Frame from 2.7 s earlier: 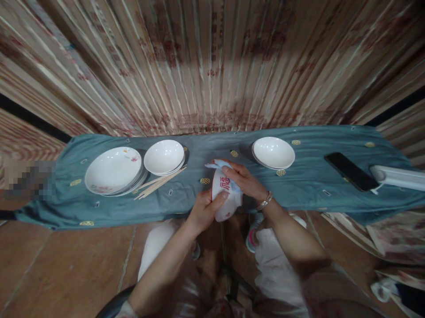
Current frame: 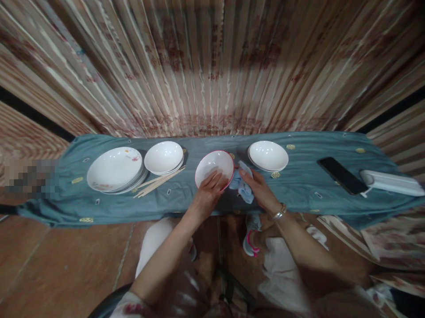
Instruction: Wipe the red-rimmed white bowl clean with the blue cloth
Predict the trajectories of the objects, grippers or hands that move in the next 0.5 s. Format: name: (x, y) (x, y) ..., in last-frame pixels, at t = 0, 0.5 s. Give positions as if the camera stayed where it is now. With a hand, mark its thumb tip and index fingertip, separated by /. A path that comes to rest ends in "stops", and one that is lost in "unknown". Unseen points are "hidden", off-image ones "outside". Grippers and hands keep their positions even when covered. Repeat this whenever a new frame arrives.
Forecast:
red-rimmed white bowl: (214, 171) (228, 166)
left hand: (224, 191)/(230, 180) (234, 185)/(234, 165)
right hand: (237, 173)/(234, 174) (246, 174)/(244, 173)

